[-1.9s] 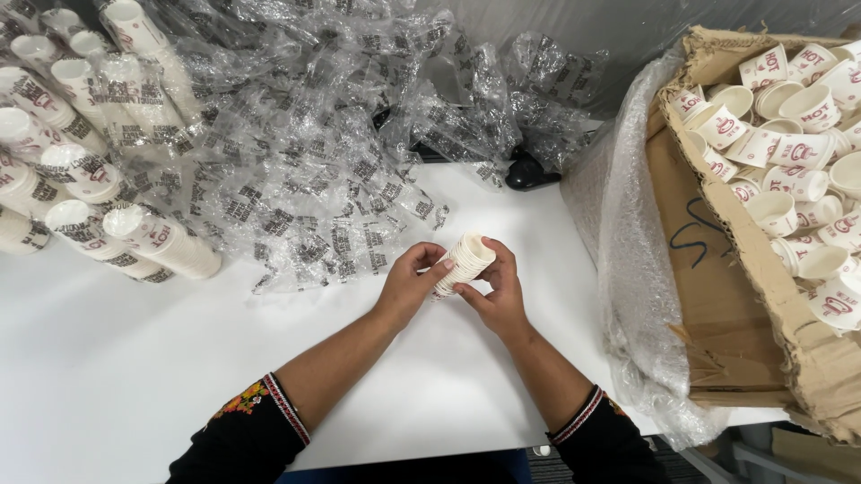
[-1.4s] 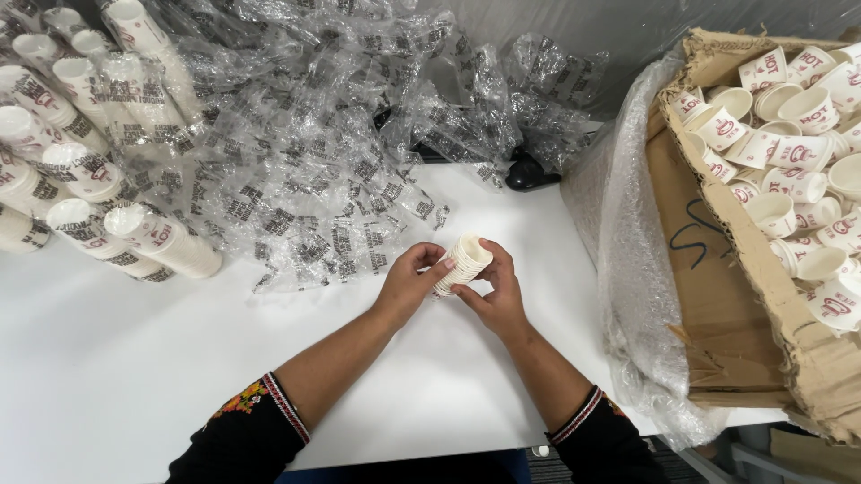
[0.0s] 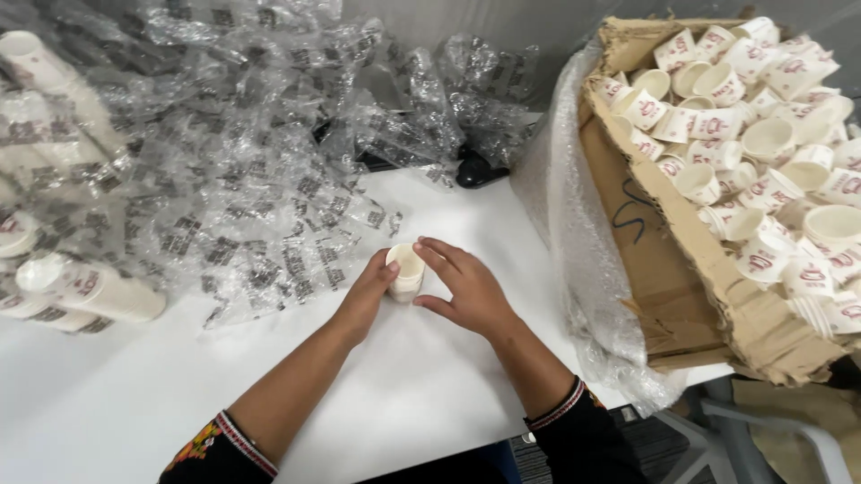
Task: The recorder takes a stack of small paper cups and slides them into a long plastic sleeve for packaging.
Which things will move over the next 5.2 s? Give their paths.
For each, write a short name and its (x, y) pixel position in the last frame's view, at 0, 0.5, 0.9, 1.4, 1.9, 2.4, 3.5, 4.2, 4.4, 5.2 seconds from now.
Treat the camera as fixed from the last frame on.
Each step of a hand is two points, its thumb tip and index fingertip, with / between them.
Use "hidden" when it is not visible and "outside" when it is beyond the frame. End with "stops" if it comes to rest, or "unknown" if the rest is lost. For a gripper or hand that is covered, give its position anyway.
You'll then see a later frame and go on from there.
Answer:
tall stack of white paper cups: (405, 273) (414, 270) (416, 265) (411, 274) (414, 272) (416, 270) (420, 269) (417, 277) (416, 274) (533, 211)
white paper cup with red print: hidden hidden hidden (445, 236) (553, 181) hidden hidden hidden hidden hidden
left hand: (395, 264)/(406, 253) (384, 253)/(404, 247) (387, 251)/(405, 248) (421, 295)/(393, 237) (424, 293)/(414, 248) (428, 300)/(394, 235) (425, 291)/(410, 246) (429, 296)/(406, 248) (420, 301)/(407, 252) (359, 229)/(362, 222)
right hand: (412, 303)/(414, 246) (709, 198)/(713, 200) (729, 188)/(729, 183) (456, 258)/(466, 238) (542, 183)/(540, 154) (675, 69)/(669, 70) (666, 110)/(662, 87) (429, 271)/(434, 237) (414, 299)/(425, 258) (496, 238)/(610, 199)

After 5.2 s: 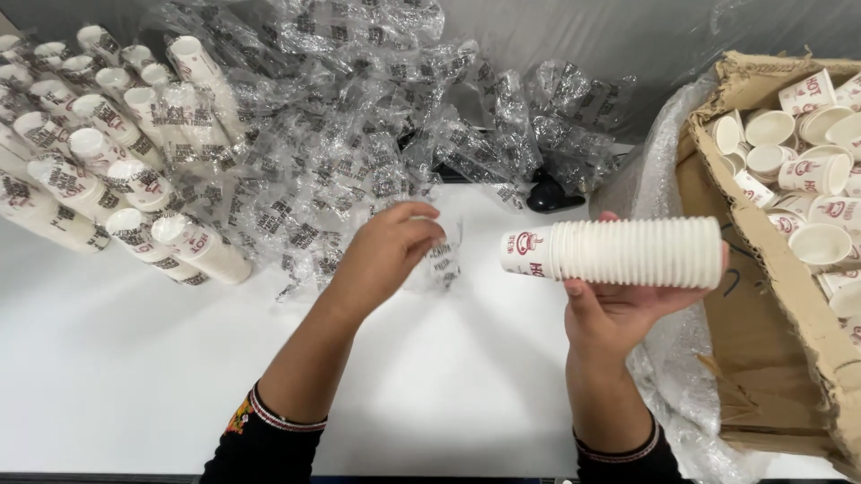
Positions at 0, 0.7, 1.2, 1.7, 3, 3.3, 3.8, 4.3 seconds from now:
tall stack of white paper cups: (612, 251) (516, 265) (508, 272) (518, 289) (473, 295) (459, 293) (431, 300) (426, 301)
clear printed plastic sleeve: (439, 255) (459, 318) (469, 352) (482, 377) (467, 316) (465, 316) (434, 312) (430, 309)
left hand: (435, 237)/(438, 231) (467, 328)/(468, 321) (466, 342)/(476, 333) (481, 330)/(470, 313) (471, 339)/(460, 223) (463, 331)/(446, 215) (450, 281)/(433, 213) (443, 281)/(429, 219)
right hand: (567, 271)/(701, 254) (491, 306)/(574, 236) (496, 305)/(561, 238) (509, 326)/(573, 248) (500, 352)/(531, 271) (490, 364)/(500, 278) (437, 341)/(444, 274) (450, 326)/(443, 282)

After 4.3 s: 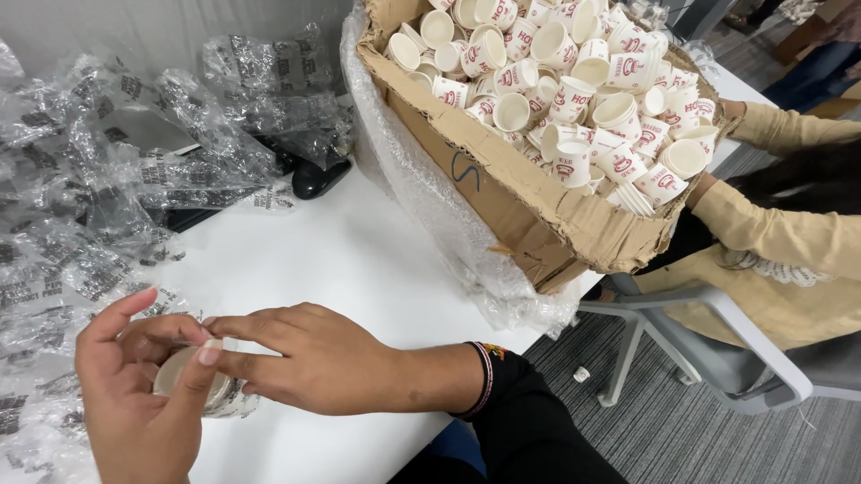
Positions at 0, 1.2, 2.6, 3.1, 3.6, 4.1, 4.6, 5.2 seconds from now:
tall stack of white paper cups: (204, 383) (257, 319) (317, 406) outside outside outside hidden hidden
clear printed plastic sleeve: (215, 387) (258, 312) (325, 407) outside outside outside hidden hidden
short stack of white paper cups: hidden hidden hidden hidden hidden hidden (517, 95) (336, 339)
left hand: (216, 346)/(149, 299) (310, 340)/(269, 289) (333, 383)/(284, 370) outside outside outside (324, 338)/(333, 316) (346, 364)/(290, 310)
right hand: (248, 386)/(198, 357) (292, 293)/(297, 284) (273, 320)/(253, 323) (263, 308)/(254, 307) (265, 305)/(255, 305) (414, 167)/(410, 129) (508, 100)/(511, 117) (363, 338)/(357, 331)

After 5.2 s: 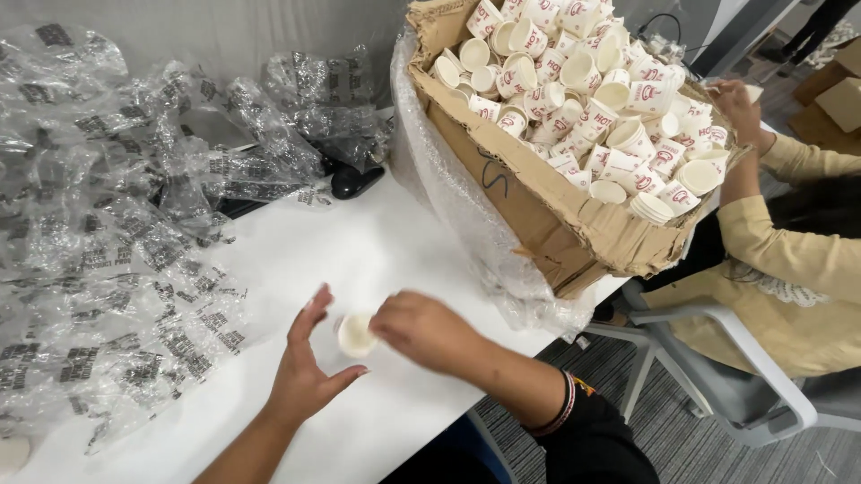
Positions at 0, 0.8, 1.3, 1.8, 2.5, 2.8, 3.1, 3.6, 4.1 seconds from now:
short stack of white paper cups: (357, 335) (367, 327) (371, 322) (359, 314) (367, 318) (366, 319) (358, 320) (369, 318) (333, 309)
few nested paper cups with red print: (651, 208) (641, 196) (383, 291) (357, 309) hidden hidden hidden hidden hidden
white paper cup with red print: hidden hidden hidden hidden (594, 147) (428, 220) (358, 317) hidden hidden
left hand: (364, 360)/(318, 304) (386, 338)/(366, 306) (388, 332)/(369, 306) (384, 328)/(363, 294) (383, 332)/(366, 300) (382, 332)/(363, 300) (379, 333)/(355, 301) (382, 335)/(353, 294) (356, 317)/(333, 289)
right hand: (382, 336)/(376, 329) (650, 203)/(646, 185) (400, 294)/(390, 284) (374, 323)/(366, 307) (605, 178)/(601, 159) (448, 238)/(454, 217) (398, 331)/(368, 314) (574, 166)/(573, 162) (355, 308)/(334, 292)

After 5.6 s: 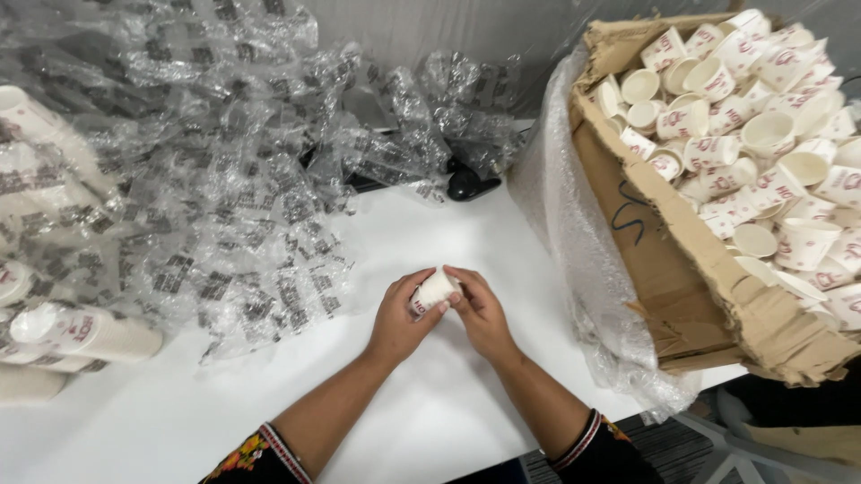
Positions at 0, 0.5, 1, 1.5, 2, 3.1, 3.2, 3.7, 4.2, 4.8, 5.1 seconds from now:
short stack of white paper cups: (430, 292) (438, 295) (456, 306) (449, 309) (440, 318) (440, 313) (439, 313) (444, 304) (443, 302) (450, 305) (450, 304)
white paper cup with red print: hidden hidden (805, 234) (512, 278) (459, 307) (476, 298) (477, 297) (468, 290) (445, 298) hidden hidden
left hand: (444, 307)/(431, 270) (450, 316)/(436, 268) (464, 329)/(460, 284) (456, 329)/(451, 284) (443, 343)/(443, 294) (451, 329)/(437, 291) (449, 327)/(434, 290) (457, 320)/(443, 281) (460, 320)/(442, 274) (465, 319)/(450, 282) (464, 319)/(450, 281)
right hand: (453, 292)/(448, 268) (650, 264)/(661, 245) (815, 231)/(813, 218) (524, 297)/(516, 281) (464, 331)/(461, 317) (468, 321)/(476, 312) (472, 317)/(480, 312) (461, 307)/(474, 305) (474, 301)/(479, 282) (716, 209)/(722, 181) (703, 202)/(709, 208)

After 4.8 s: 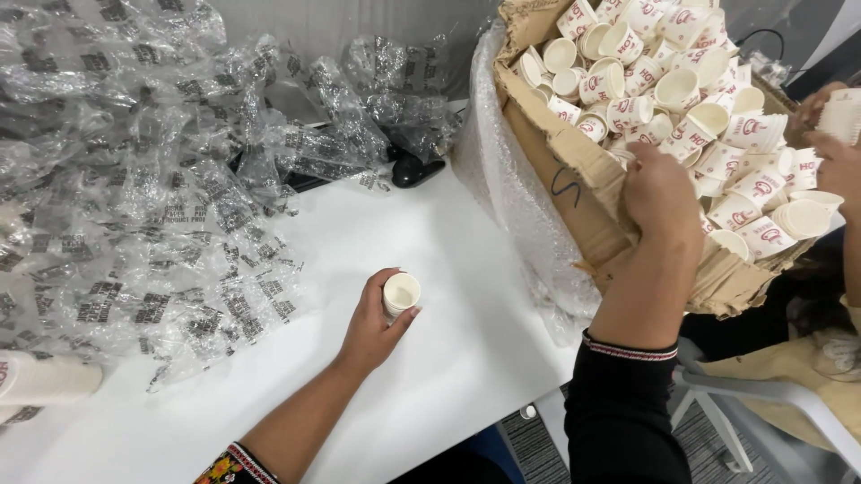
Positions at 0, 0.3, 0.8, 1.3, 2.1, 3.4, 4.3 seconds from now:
short stack of white paper cups: (400, 294) (400, 294) (404, 297) (402, 300) (408, 293) (419, 295) (425, 299)
white paper cup with red print: hidden hidden (457, 271) (401, 297) hidden hidden hidden
white paper cup with red print: hidden hidden hidden hidden hidden (700, 210) (455, 328)
left hand: (416, 306)/(397, 271) (416, 306)/(397, 270) (416, 312)/(394, 266) (416, 315)/(391, 266) (424, 316)/(395, 258) (425, 322)/(412, 266) (422, 331)/(409, 270)
right hand: (634, 167)/(636, 140) (622, 162)/(629, 167) (499, 297)/(495, 270) (412, 291)/(405, 276) (705, 122)/(716, 100) (671, 222)/(694, 195) (461, 322)/(446, 304)

